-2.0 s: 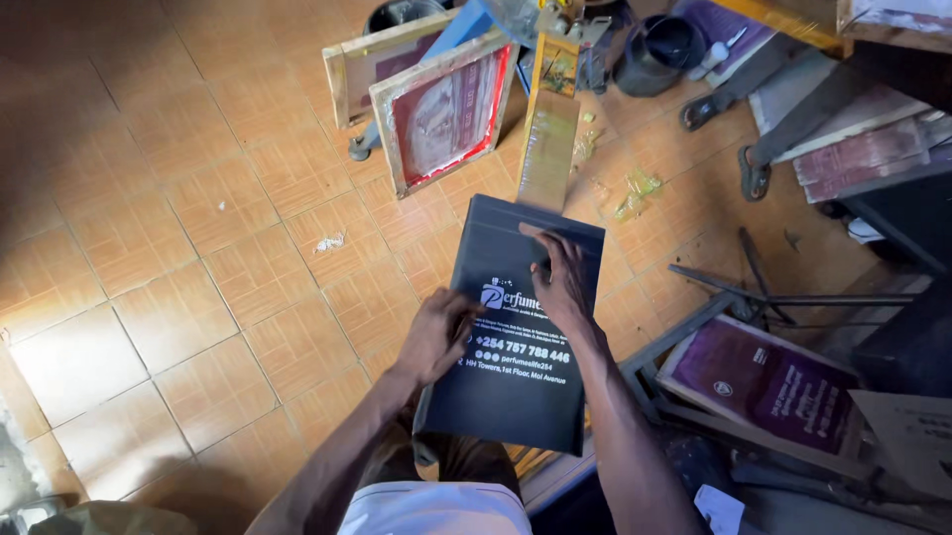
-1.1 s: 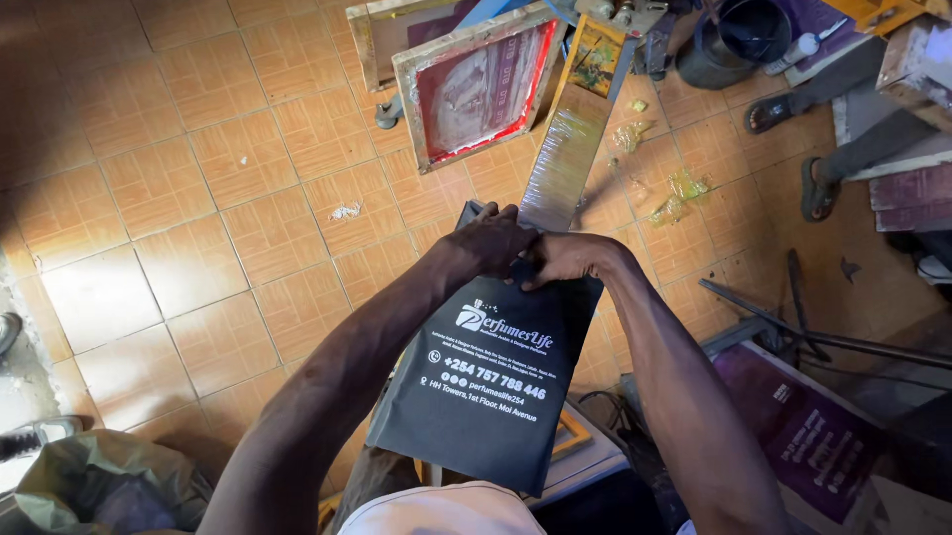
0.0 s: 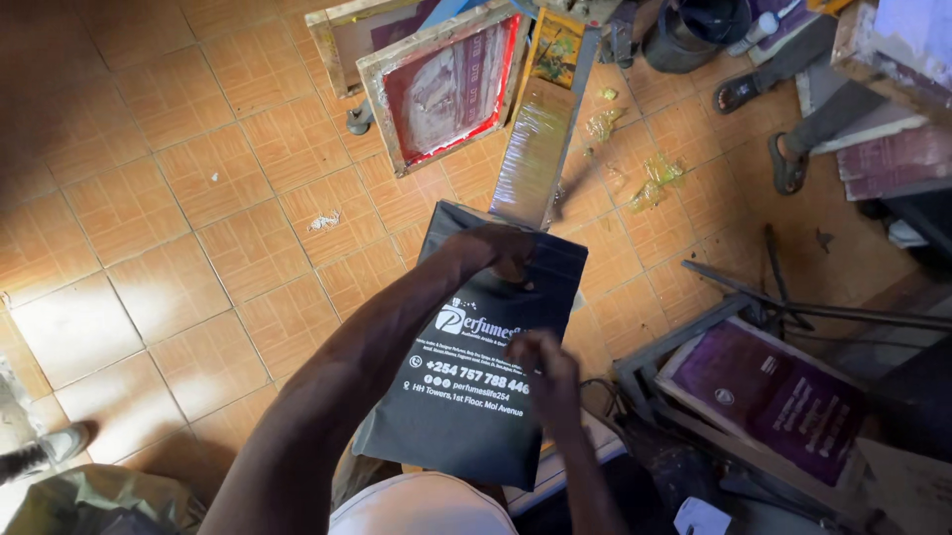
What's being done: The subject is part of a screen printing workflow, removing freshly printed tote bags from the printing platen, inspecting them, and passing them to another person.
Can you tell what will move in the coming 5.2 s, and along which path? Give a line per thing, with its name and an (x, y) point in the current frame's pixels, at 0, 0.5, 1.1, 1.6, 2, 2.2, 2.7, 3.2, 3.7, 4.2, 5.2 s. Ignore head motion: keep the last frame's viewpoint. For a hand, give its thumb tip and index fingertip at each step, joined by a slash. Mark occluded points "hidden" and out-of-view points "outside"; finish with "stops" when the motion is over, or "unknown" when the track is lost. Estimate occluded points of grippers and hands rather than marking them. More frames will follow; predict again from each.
black printed tote bag: (473, 345) (475, 344) (474, 340) (472, 342) (466, 341) (467, 340) (463, 341) (459, 339) (474, 345) (484, 351) (433, 412)
left hand: (526, 286)/(521, 267) (517, 290)/(510, 269) (534, 266)/(556, 243) (367, 409)/(361, 412) (364, 411)/(365, 408) (364, 407)/(363, 410) (365, 397)/(353, 402) (355, 402)/(350, 402) (385, 407)/(382, 398) (389, 417)/(384, 408) (320, 501)/(297, 502)
right hand: (517, 346)/(513, 350) (428, 466)/(418, 467) (477, 459)/(488, 440) (534, 410)/(538, 411) (525, 418)/(533, 420) (526, 419)/(527, 422) (525, 432)/(532, 441) (485, 441)/(505, 440) (513, 442)/(527, 429) (536, 449)/(535, 450) (484, 519)/(474, 503)

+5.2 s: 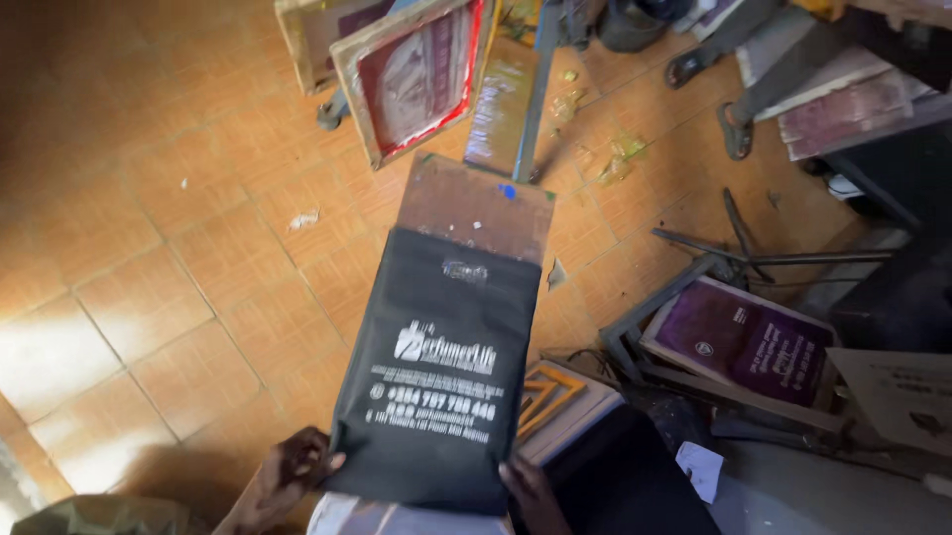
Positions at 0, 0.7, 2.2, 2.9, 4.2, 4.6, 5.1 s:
black printed tote bag: (440, 372) (385, 380) outside outside hidden hidden hidden
left hand: (342, 462)/(320, 465) (298, 348)/(307, 358) outside outside (145, 521)/(184, 526) (297, 454)/(312, 470) (412, 388)/(421, 398)
right hand: (500, 469)/(487, 457) (471, 399)/(494, 385) outside outside outside/(153, 529) (266, 482)/(267, 461) (414, 402)/(412, 426)

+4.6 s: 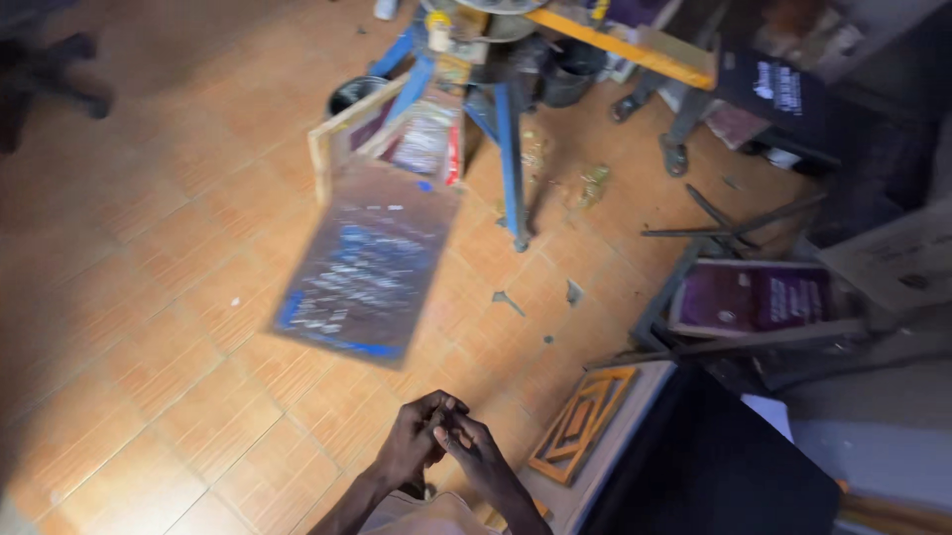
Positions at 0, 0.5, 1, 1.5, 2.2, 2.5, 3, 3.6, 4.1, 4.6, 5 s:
black printed tote bag: (776, 89) (776, 89) (776, 89) (776, 89) (608, 190) (573, 177) (553, 120) (530, 155) (542, 153) (578, 126) (606, 154)
left hand: (453, 403)/(464, 419) (516, 342)/(526, 345) (558, 319)/(565, 323) (564, 308)/(573, 311) (553, 232)/(545, 223) (526, 223)/(520, 209) (514, 216)/(515, 210) (504, 231)/(499, 200) (505, 225)/(502, 205) (527, 226)/(530, 214) (532, 253)/(505, 237)
right hand: (436, 431)/(425, 426) (524, 345)/(527, 365) (604, 310)/(598, 328) (624, 305)/(616, 316) (539, 230)/(537, 206) (522, 223)/(517, 221) (533, 213)/(534, 216) (509, 228)/(508, 231) (512, 222)/(507, 216) (548, 319)/(540, 323) (541, 367)/(529, 379)

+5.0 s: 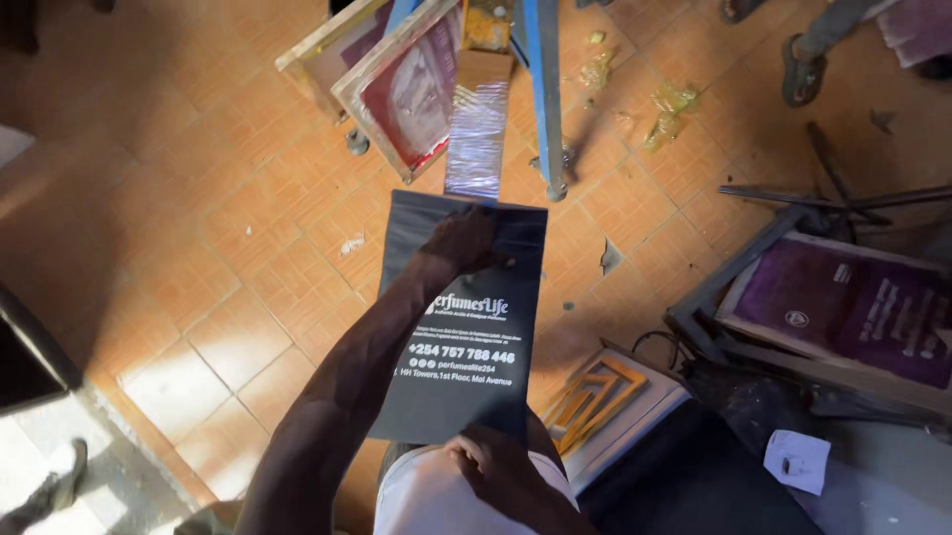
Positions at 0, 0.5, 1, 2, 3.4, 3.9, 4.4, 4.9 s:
black printed tote bag: (461, 321) (455, 322) (461, 328) (458, 322) (439, 365) (419, 506) outside outside
left hand: (511, 263)/(485, 233) (504, 251)/(485, 243) (392, 367)/(373, 371) (369, 394)/(365, 418) (361, 337)/(365, 357) (330, 481)/(321, 502) outside outside
right hand: (457, 452)/(447, 457) (477, 433)/(491, 408) (525, 399)/(535, 398) (541, 418)/(526, 424) (542, 371)/(527, 389) (522, 516)/(516, 498) (561, 482)/(561, 455) (250, 495)/(248, 481)

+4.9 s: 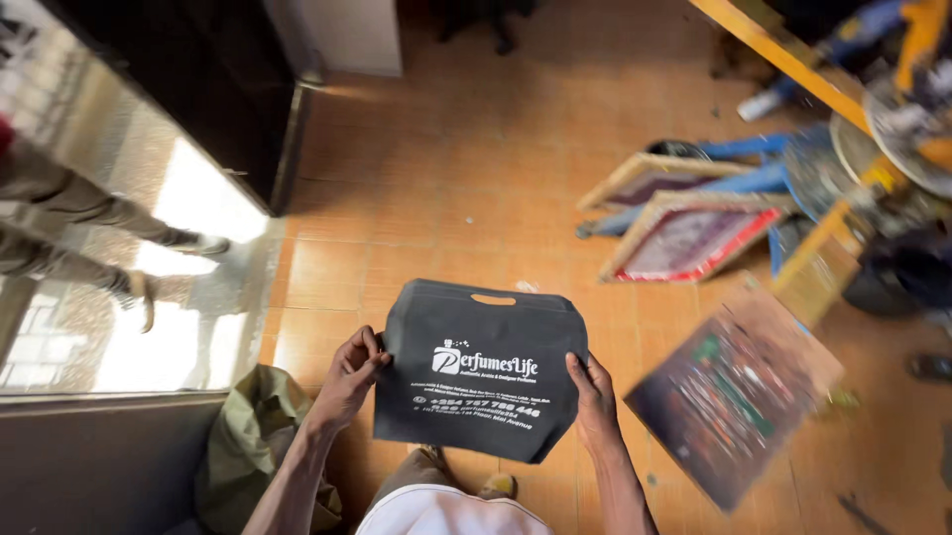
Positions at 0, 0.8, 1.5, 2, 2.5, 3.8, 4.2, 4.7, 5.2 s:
black printed tote bag: (479, 372) (252, 214) (94, 174) outside hidden hidden hidden hidden hidden
left hand: (384, 352)/(368, 364) (187, 261)/(137, 224) (32, 228)/outside (9, 242)/outside (354, 193)/(362, 181) (706, 382)/(739, 348) (687, 409)/(715, 371) (693, 409)/(715, 374) (659, 398)/(681, 369)
right hand: (569, 357)/(557, 349) (313, 152)/(305, 139) (174, 115)/(177, 103) (192, 116)/(201, 126) (421, 200)/(420, 207) (714, 407)/(718, 379) (765, 445)/(746, 437) (731, 440)/(724, 431) (730, 449)/(719, 442)

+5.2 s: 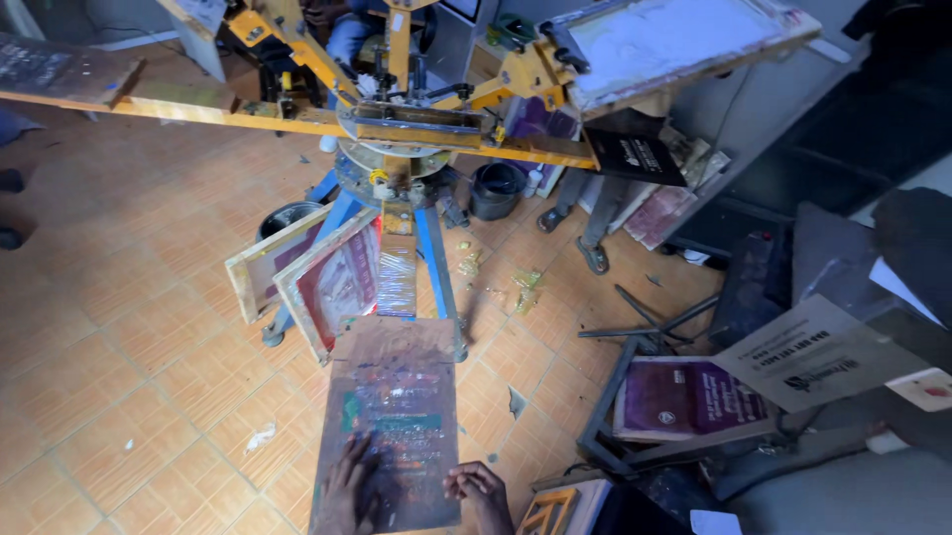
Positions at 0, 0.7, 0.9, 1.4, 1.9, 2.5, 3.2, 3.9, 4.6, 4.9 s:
black printed tote bag: (637, 156) (637, 156) (637, 156) (637, 156) (637, 156) (637, 156) (637, 156) (385, 417) (389, 419) (377, 415)
left hand: (382, 500)/(379, 455) (353, 493)/(367, 480) (358, 493)/(371, 482) (365, 499)/(379, 483) (370, 502)/(371, 463) (417, 496)/(417, 467) (341, 417)/(352, 401) (346, 369)/(353, 356) (374, 343)/(370, 333) (334, 353)/(337, 341)
right hand: (459, 474)/(452, 473) (450, 487)/(440, 488) (449, 484)/(441, 491) (474, 479)/(464, 484) (536, 465)/(528, 462) (512, 459)/(500, 463) (426, 416)/(418, 422) (368, 344)/(392, 350) (375, 346)/(380, 347) (406, 325)/(395, 324)

